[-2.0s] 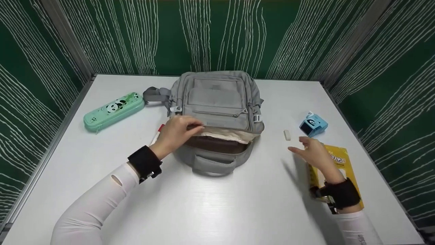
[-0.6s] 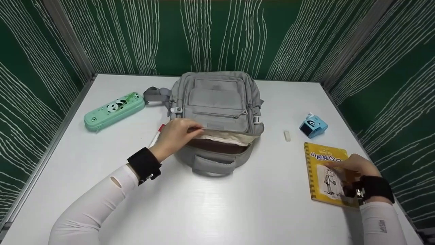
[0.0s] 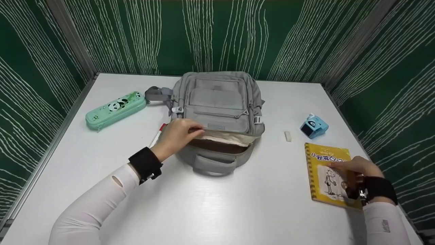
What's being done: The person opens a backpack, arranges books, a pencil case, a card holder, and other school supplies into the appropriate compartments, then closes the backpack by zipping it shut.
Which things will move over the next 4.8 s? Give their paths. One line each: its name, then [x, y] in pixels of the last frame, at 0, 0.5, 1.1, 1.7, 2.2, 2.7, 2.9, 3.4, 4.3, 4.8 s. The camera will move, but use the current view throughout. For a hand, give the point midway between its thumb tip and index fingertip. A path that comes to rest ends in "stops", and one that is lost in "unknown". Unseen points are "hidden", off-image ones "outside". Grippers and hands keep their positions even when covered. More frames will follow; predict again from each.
yellow paperback book: [332, 174] [331, 172] [312, 159] [286, 163] [270, 169] [250, 162] [242, 159] [226, 150] [220, 142] [220, 142]
left hand: [213, 129] [213, 127] [213, 123] [213, 118] [213, 115] [213, 113] [213, 112] [212, 112] [212, 116] [212, 117]
right hand: [344, 169] [355, 158] [342, 143] [313, 145] [293, 150] [271, 144] [263, 143] [249, 136] [249, 134] [248, 139]

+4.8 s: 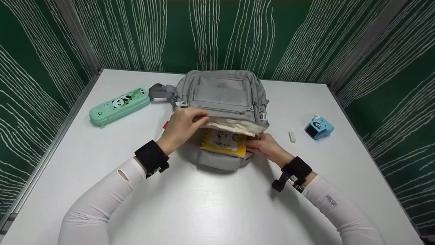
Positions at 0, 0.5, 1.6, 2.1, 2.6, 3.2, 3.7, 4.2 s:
left hand: [217, 116] [216, 118] [214, 127] [212, 140] [211, 145] [211, 145] [212, 141] [212, 141]
right hand: [252, 139] [258, 127] [278, 122] [277, 125] [275, 122] [276, 120] [277, 122] [277, 124]

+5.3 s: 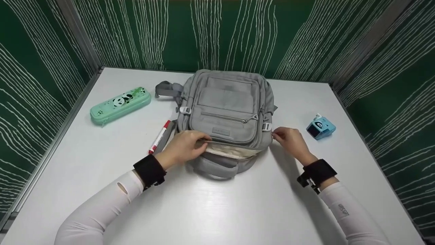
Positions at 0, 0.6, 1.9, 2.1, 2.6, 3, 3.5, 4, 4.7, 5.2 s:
gray backpack: [225, 120] [225, 120] [227, 117] [227, 116] [228, 117] [227, 116] [227, 116] [226, 116] [226, 109] [226, 109]
left hand: [219, 141] [229, 146] [233, 140] [233, 140] [233, 140] [218, 137] [217, 136] [225, 139] [243, 137] [245, 137]
right hand: [281, 133] [280, 131] [273, 152] [267, 157] [256, 159] [254, 158] [253, 154] [262, 147] [279, 135] [276, 141]

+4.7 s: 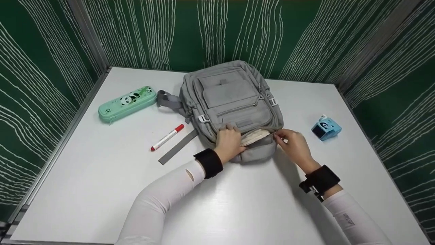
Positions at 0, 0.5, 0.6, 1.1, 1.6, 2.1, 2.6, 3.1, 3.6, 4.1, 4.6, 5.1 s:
left hand: [248, 137] [250, 137] [250, 137] [251, 135] [224, 130] [225, 127] [233, 130] [243, 133] [245, 136] [223, 121] stops
right hand: [284, 135] [280, 141] [276, 143] [269, 146] [270, 146] [273, 144] [281, 142] [282, 141] [280, 143] [282, 143] [283, 143] [287, 139]

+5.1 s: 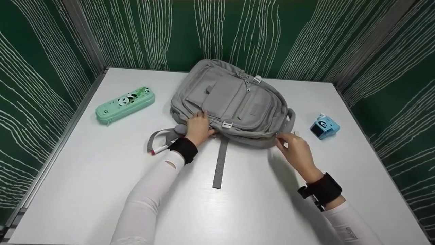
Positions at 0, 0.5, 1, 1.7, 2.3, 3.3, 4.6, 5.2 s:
left hand: [219, 119] [219, 119] [219, 119] [222, 120] [210, 120] [212, 124] [211, 126] [208, 124]
right hand: [286, 138] [281, 140] [279, 143] [251, 143] [244, 141] [233, 139] [263, 132] [265, 134]

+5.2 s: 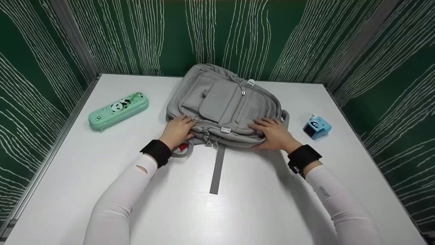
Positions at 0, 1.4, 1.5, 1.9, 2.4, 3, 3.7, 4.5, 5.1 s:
gray backpack: [226, 106] [227, 117] [227, 117] [224, 119] [226, 119] [230, 122] stops
left hand: [203, 127] [194, 108] [195, 108] [221, 126] [237, 152] [224, 150] [229, 142] unknown
right hand: [259, 136] [232, 160] [235, 159] [262, 144] [264, 145] [255, 150] [276, 114] [280, 113] [282, 122]

